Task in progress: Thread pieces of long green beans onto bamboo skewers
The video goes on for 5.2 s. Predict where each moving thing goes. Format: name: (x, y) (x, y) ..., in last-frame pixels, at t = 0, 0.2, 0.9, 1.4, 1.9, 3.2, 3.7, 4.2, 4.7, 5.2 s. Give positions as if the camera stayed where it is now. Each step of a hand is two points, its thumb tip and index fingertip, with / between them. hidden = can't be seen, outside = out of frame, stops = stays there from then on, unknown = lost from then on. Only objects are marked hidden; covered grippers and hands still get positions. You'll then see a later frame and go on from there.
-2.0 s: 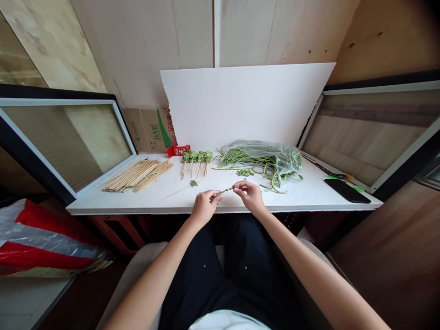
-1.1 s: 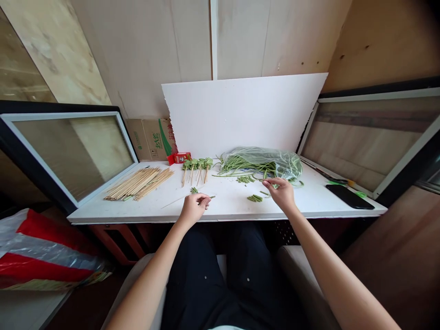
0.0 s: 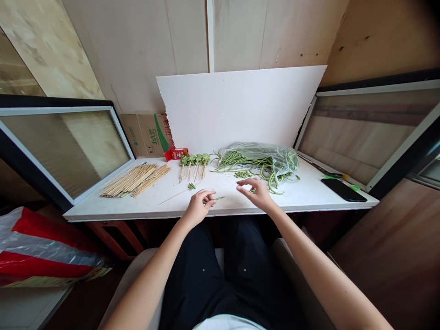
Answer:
long green bean: (214, 199) (218, 201) (219, 202) (218, 203) (199, 195) (200, 199) (199, 200) (200, 199) (209, 200) (217, 200)
left hand: (215, 200)/(217, 193) (219, 201)/(219, 192) (221, 202)/(223, 205) (222, 203)/(223, 207) (208, 194)/(207, 197) (209, 197)/(208, 201) (210, 198)/(209, 201) (210, 197)/(210, 199) (214, 200)/(216, 193) (222, 202)/(222, 197)
right hand: (238, 188)/(237, 186) (222, 203)/(221, 195) (224, 200)/(222, 204) (222, 202)/(222, 204) (248, 181)/(249, 184) (262, 188)/(262, 191) (261, 189)/(256, 189) (255, 189)/(252, 188) (253, 184)/(250, 183) (224, 200)/(222, 198)

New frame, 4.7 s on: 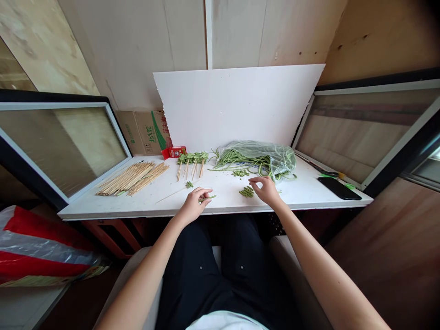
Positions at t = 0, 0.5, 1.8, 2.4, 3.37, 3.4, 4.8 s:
long green bean: (206, 198) (214, 198) (208, 202) hidden (214, 199) stops
left hand: (212, 198)/(214, 191) (220, 200)/(220, 195) (215, 193)/(218, 200) (211, 195)/(219, 196) (219, 198)/(220, 199) (219, 198)/(220, 200) (219, 201)/(221, 203)
right hand: (251, 182)/(248, 182) (221, 198)/(220, 196) (240, 185)/(238, 185) (251, 182)/(250, 184) (220, 199)/(219, 199) stops

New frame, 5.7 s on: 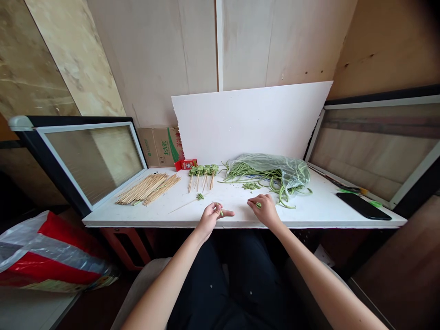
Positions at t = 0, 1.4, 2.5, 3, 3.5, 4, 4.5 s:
bamboo skewer with bean pieces: (195, 199) (195, 199) (195, 199) (213, 199) (220, 202) stops
long green bean: (220, 213) (223, 204) hidden hidden hidden hidden hidden
left hand: (222, 203)/(222, 209) (225, 202)/(224, 201) (182, 207)/(184, 209) (194, 206)/(197, 206) (202, 207)/(204, 209) stops

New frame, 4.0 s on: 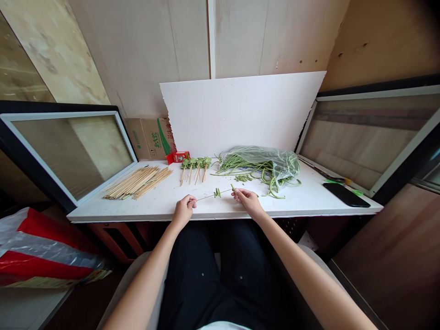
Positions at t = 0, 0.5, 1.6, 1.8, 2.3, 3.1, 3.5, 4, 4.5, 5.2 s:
bamboo skewer with bean pieces: (212, 194) (212, 195) (214, 195) (216, 196) (217, 196) (220, 194) (221, 197) (221, 197) (215, 192) (216, 194)
short green bean piece: (233, 189) (232, 189) (233, 188) (235, 188) (236, 188) (237, 186) (233, 189) (229, 193) (222, 186) (223, 190)
left hand: (194, 201)/(196, 202) (194, 201)/(196, 203) (194, 202)/(198, 203) (196, 202)/(200, 203) (197, 205)/(202, 205) (204, 202)/(203, 206) (202, 204)/(205, 209) (202, 204)/(205, 208) (199, 200)/(201, 205) (199, 202)/(201, 206)
right hand: (236, 190)/(232, 192) (235, 190)/(232, 193) (236, 190)/(233, 193) (237, 189)/(235, 191) (236, 189)/(235, 192) (238, 187)/(236, 191) (234, 190)/(233, 194) (230, 194)/(229, 197) (245, 190)/(244, 190) (252, 199)/(250, 200)

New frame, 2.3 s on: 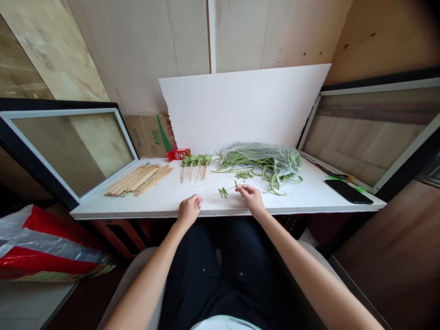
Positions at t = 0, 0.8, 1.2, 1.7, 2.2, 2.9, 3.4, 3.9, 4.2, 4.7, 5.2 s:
short green bean piece: (236, 185) (238, 183) (234, 186) (229, 190) (223, 183) (224, 187) (225, 188) (229, 191) stops
short green bean piece: hidden hidden hidden hidden hidden (252, 193) (245, 185) (240, 185) stops
right hand: (237, 186)/(236, 189) (239, 184)/(237, 188) (235, 187)/(234, 191) (230, 191)/(230, 194) (246, 187)/(245, 187) (253, 196)/(251, 197) (247, 188)/(246, 188) (242, 185)/(239, 189) stops

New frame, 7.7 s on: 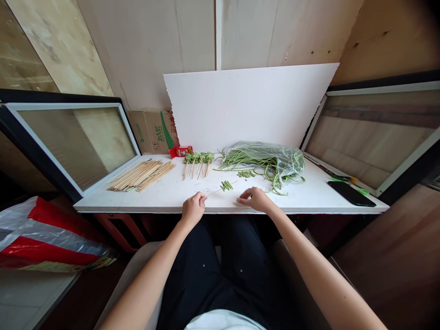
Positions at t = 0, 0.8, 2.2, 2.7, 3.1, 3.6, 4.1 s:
short green bean piece: (239, 201) (243, 185) (242, 187) (242, 186) (242, 186) (241, 186) (236, 190)
right hand: (237, 200)/(241, 200) (244, 185)/(242, 188) (243, 186)/(241, 188) (243, 186)/(242, 188) (243, 186)/(241, 189) (242, 186)/(241, 190) (237, 188)/(239, 194)

